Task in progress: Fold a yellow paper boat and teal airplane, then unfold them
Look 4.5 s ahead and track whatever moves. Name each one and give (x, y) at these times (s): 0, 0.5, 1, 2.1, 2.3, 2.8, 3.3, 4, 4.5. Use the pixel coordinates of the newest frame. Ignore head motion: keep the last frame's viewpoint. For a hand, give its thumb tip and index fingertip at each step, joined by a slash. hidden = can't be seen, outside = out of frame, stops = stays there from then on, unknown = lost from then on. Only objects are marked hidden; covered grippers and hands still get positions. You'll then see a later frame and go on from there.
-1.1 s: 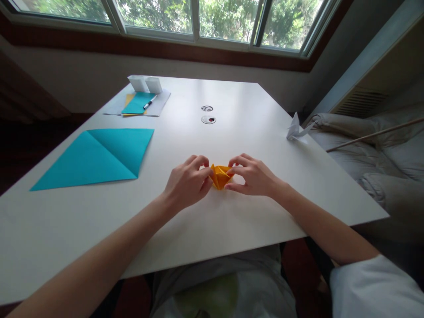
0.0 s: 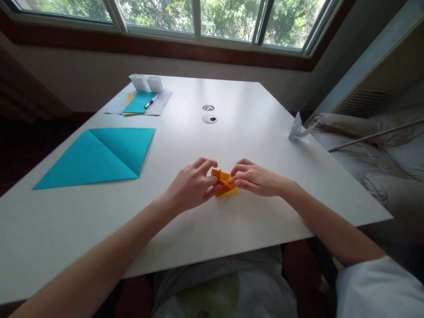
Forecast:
yellow paper boat: (225, 183) (222, 179) (222, 178) (228, 181) (229, 179) (227, 175) (227, 173) (224, 173) (228, 175)
left hand: (221, 186)/(217, 186) (217, 178)/(219, 177) (216, 180)/(220, 181) (221, 176)/(221, 172) (220, 178)/(220, 177) (218, 179)/(219, 179) (216, 180)/(218, 181) (217, 179)/(217, 180) (221, 181)/(221, 182)
right hand: (234, 184)/(227, 188) (234, 182)/(225, 189) (234, 188)/(226, 192) (228, 179)/(224, 178) (224, 176)/(225, 176) (229, 176)/(228, 176) (230, 172)/(231, 174) (227, 177)/(226, 180) (230, 171)/(229, 173)

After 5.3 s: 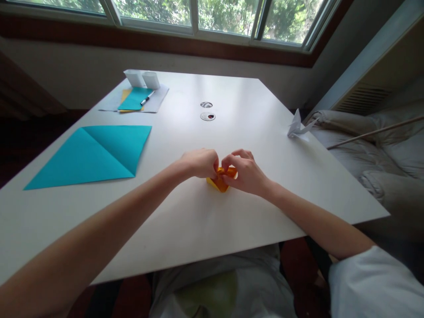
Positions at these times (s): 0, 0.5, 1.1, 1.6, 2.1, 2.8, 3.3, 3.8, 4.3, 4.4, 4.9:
yellow paper boat: (221, 179) (222, 178) (221, 179) (221, 181) (223, 159) (217, 160) (220, 172) (226, 165) (227, 169) (226, 169) (221, 176)
left hand: (216, 179)/(214, 176) (217, 183)/(212, 178) (218, 184)/(213, 179) (221, 181)/(215, 175) (221, 175)/(223, 155) (222, 167)/(224, 161) (226, 173)/(224, 173) (225, 169)/(221, 171) (227, 173)/(221, 177) (227, 173)/(220, 177) (224, 165)/(221, 170)
right hand: (224, 175)/(224, 172) (226, 176)/(229, 173) (227, 178)/(226, 183) (221, 176)/(223, 179) (222, 158)/(220, 161) (218, 169)/(213, 168) (225, 155)/(222, 156) (223, 159)/(222, 158) (229, 149)/(231, 154) (231, 148)/(231, 154) (224, 156)/(226, 160)

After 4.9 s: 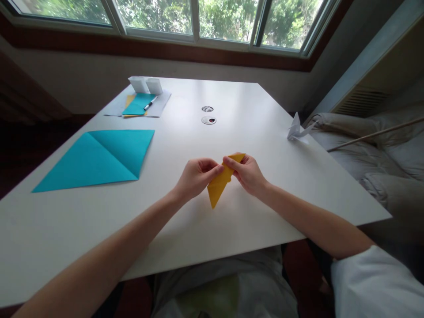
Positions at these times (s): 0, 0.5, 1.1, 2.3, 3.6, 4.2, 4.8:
yellow paper boat: (223, 178) (225, 168) (221, 169) (224, 172) (220, 182) (222, 185) (227, 182)
left hand: (226, 168)/(223, 172) (223, 167)/(219, 173) (221, 163)/(217, 164) (211, 170)/(210, 172) (219, 189)/(217, 177) (221, 188)/(219, 179) (223, 190)/(219, 175)
right hand: (225, 159)/(228, 163) (228, 157)/(227, 159) (219, 169)/(215, 165) (231, 173)/(226, 172) (222, 182)/(227, 184) (222, 183)/(228, 184) (233, 173)/(229, 171)

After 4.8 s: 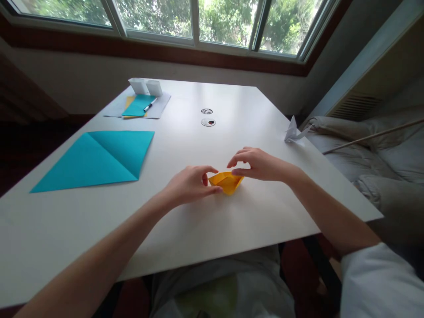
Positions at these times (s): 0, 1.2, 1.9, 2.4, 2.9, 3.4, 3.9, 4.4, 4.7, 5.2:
yellow paper boat: (227, 182) (240, 189) (219, 189) (216, 181) (218, 183) (263, 138) (274, 134) stops
left hand: (223, 190)/(218, 175) (222, 177)/(218, 178) (214, 174)/(213, 179) (214, 172)/(213, 175) (204, 161)/(203, 166) (204, 164)/(203, 168) (204, 164)/(202, 169) (205, 165)/(204, 170) (192, 165)/(190, 169) (117, 160)/(115, 153)
right hand: (232, 174)/(228, 172) (240, 173)/(228, 164) (226, 171)/(221, 172) (223, 170)/(218, 163) (222, 180)/(221, 183) (264, 139)/(263, 139) (276, 133)/(275, 131) (273, 132)/(276, 129) (254, 135)/(255, 135) (243, 157)/(241, 158)

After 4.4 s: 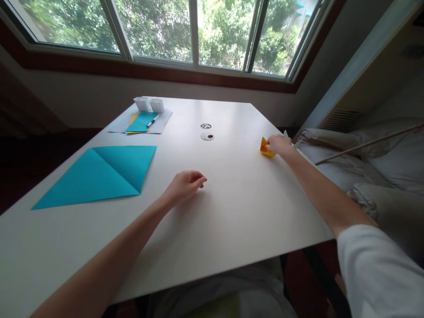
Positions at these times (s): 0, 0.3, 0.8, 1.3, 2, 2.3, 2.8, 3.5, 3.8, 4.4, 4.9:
large creased teal paper sheet: (104, 174) (104, 174) (115, 172) (198, 186) (216, 189) (216, 184) (213, 180) (210, 177) (213, 176) (212, 172) (214, 173)
left hand: (207, 179)/(206, 183) (196, 179)/(194, 182) (125, 175)/(122, 168) (200, 198)/(205, 183) (197, 192)/(193, 169) (201, 192)/(191, 170) (205, 214)/(207, 196) (204, 213)/(209, 191) (203, 213)/(208, 189) (195, 186)/(194, 187) (192, 188)/(190, 189)
right hand: (267, 146)/(270, 144) (251, 150)/(251, 149) (242, 170)/(240, 171) (236, 180)/(232, 178) (233, 190)/(227, 172) (247, 193)/(233, 174) (243, 204)/(230, 186) (234, 197)/(225, 185) (232, 195)/(227, 187) (244, 199)/(233, 183) (244, 174)/(246, 179)

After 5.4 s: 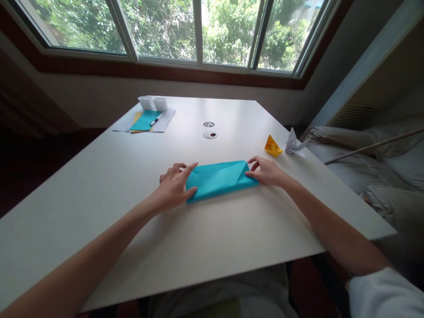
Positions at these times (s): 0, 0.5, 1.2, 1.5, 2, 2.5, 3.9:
large creased teal paper sheet: (219, 179) (223, 195) (224, 206) (224, 204) (222, 189) stops
left hand: (196, 185)/(196, 167) (202, 195)/(202, 177) (200, 204)/(201, 188) (198, 198)/(197, 190) (194, 179)/(194, 174) stops
right hand: (246, 174)/(247, 166) (242, 187)/(238, 173) (245, 198)/(242, 183) (244, 188)/(242, 179) (247, 180)/(240, 168) (246, 175)/(240, 167) (247, 171)/(242, 164)

